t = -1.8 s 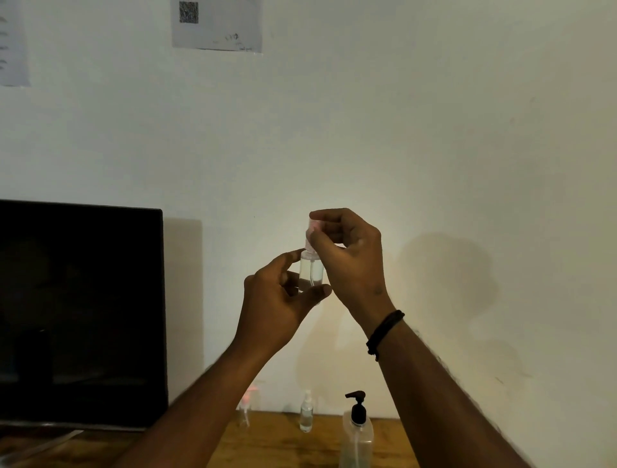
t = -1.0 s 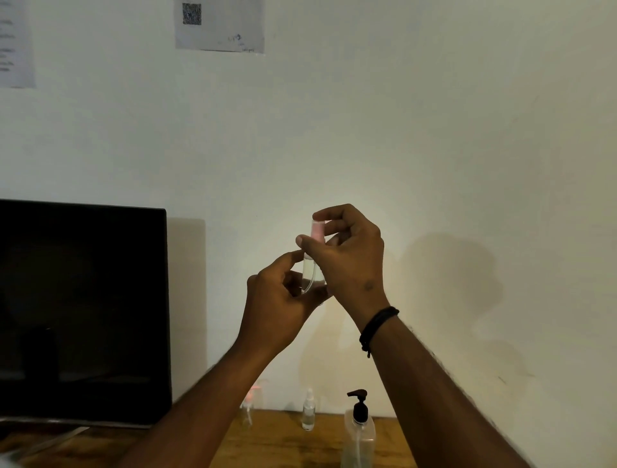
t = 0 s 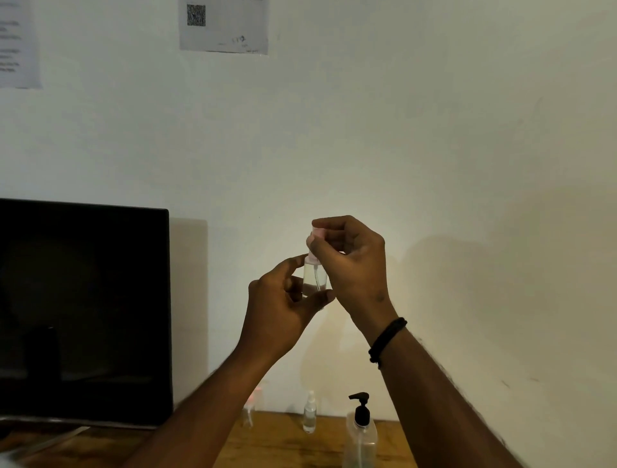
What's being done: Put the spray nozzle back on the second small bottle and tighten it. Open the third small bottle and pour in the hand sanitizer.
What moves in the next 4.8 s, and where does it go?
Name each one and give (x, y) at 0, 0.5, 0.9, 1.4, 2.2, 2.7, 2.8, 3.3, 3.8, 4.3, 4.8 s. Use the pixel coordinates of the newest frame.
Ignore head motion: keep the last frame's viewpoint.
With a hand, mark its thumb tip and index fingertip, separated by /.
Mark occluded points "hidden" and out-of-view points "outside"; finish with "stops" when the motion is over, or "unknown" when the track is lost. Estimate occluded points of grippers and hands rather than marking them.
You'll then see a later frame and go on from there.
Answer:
small clear spray bottle: (314, 279) (310, 282) (307, 281) (307, 284) (285, 331) (279, 416) (277, 424) (280, 415) stops
pink spray nozzle: (316, 238) (314, 239) (315, 242) (311, 245) (291, 303) (280, 398) (279, 407) (280, 399) stops
small clear flat bottle: (250, 416) (250, 416) (250, 416) (250, 416) (250, 416) (250, 416) (250, 416) (250, 416) (250, 416) (248, 414) (246, 397)
pink pump cap with tube: (253, 397) (253, 397) (253, 397) (253, 397) (253, 397) (253, 397) (253, 397) (253, 397) (253, 397) (249, 395) (247, 376)
left hand: (335, 289)/(316, 254) (331, 288)/(314, 260) (329, 285)/(316, 264) (324, 287)/(315, 268) (302, 332)/(291, 316) (284, 422)/(281, 407) (280, 432)/(280, 416) (277, 415)/(280, 410) (261, 427)/(252, 427) (234, 408)/(243, 406) (247, 395)/(246, 384)
right hand: (313, 238)/(316, 227) (307, 242)/(312, 225) (299, 248)/(311, 228) (296, 250)/(306, 234) (285, 303)/(293, 288) (275, 411)/(279, 401) (275, 423)/(279, 408) (282, 417)/(283, 404) (273, 424)/(282, 415) (244, 407)/(250, 403) (243, 385)/(247, 383)

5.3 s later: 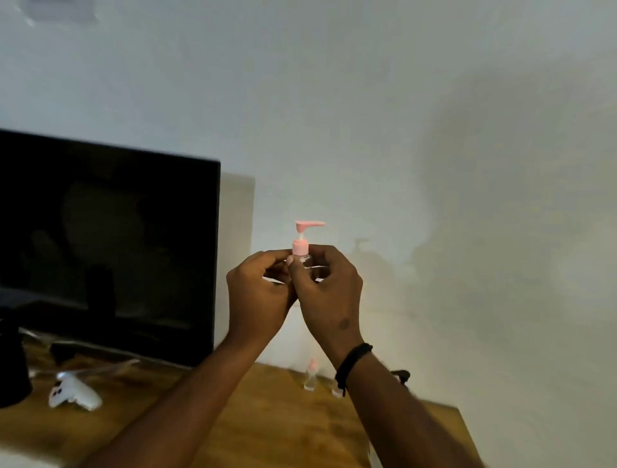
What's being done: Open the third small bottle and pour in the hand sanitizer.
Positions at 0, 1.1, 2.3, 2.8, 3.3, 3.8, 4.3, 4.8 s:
small clear flat bottle: (298, 273) (364, 184) (361, 206) (361, 211) (363, 212) (362, 215) (359, 218) (357, 221)
pink pump cap with tube: (301, 244) (380, 130) (379, 155) (381, 161) (383, 160) (377, 166) (378, 168) (383, 163)
left hand: (302, 267)/(295, 251) (376, 154)/(364, 154) (369, 181)/(361, 171) (375, 185)/(364, 178) (376, 189)/(367, 177) (375, 193)/(363, 176) (372, 196)/(359, 182) (372, 205)/(356, 187)
right hand: (294, 256)/(297, 251) (370, 128)/(368, 141) (369, 150)/(374, 154) (367, 159)/(377, 163) (376, 159)/(375, 167) (381, 168)/(365, 173) (378, 166)/(365, 170) (379, 161)/(363, 176)

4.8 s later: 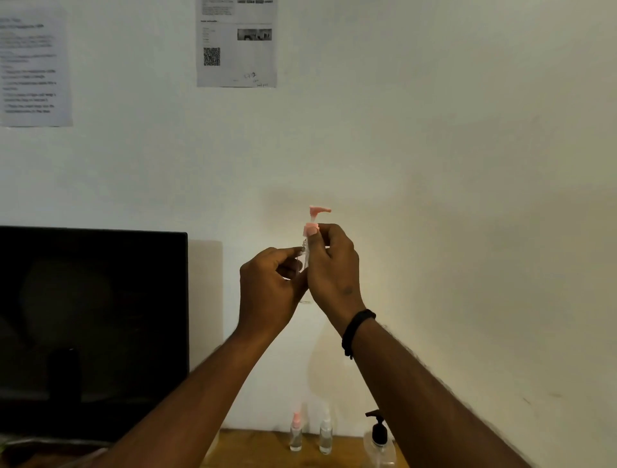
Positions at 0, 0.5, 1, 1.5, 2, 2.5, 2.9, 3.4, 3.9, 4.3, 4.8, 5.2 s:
small clear flat bottle: (306, 273) (308, 290) (296, 369) outside outside outside outside (353, 402) (353, 426) stops
pink pump cap with tube: (311, 229) (347, 177) (331, 307) outside outside outside outside outside stops
left hand: (314, 259)/(301, 245) (322, 282)/(303, 267) (307, 368)/(293, 345) outside/(261, 447) outside outside outside/(287, 452) (361, 412)/(353, 387) (362, 434)/(353, 409) (361, 433)/(349, 406) (362, 430)/(348, 407) (361, 432)/(347, 411)
right hand: (315, 223)/(306, 235) (349, 170)/(339, 181) (325, 310)/(333, 301) outside outside outside (310, 465)/(293, 450) (376, 394)/(361, 375) (384, 412)/(385, 406) (385, 419)/(384, 414) (380, 411)/(378, 415) (378, 407)/(377, 415)

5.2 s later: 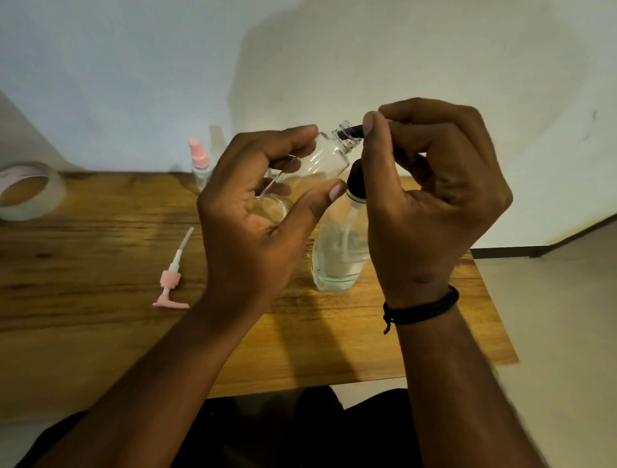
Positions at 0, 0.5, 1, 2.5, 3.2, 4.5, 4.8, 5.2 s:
small clear flat bottle: (305, 172) (309, 177) (320, 178) (317, 187) stops
left hand: (330, 180)/(297, 133) (323, 188)/(290, 147) (323, 195)/(294, 144) (323, 202)/(294, 159) stops
right hand: (389, 120)/(381, 139) (393, 129)/(380, 155) (409, 112)/(388, 157) (408, 117)/(388, 161) (406, 121)/(387, 165) (405, 117)/(385, 155) (399, 119)/(390, 156) (401, 116)/(390, 150)

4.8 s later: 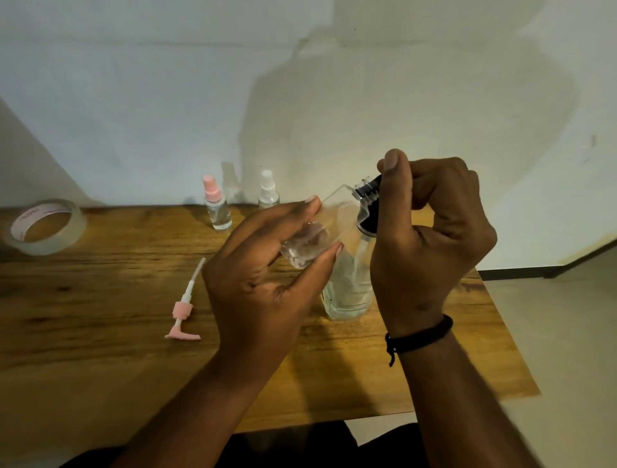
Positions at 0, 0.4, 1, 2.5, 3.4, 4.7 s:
right hand: (400, 160)/(394, 194) (402, 157)/(393, 189) (407, 151)/(391, 189) (406, 158)/(389, 189) (408, 153)/(394, 181) (407, 158)/(393, 188)

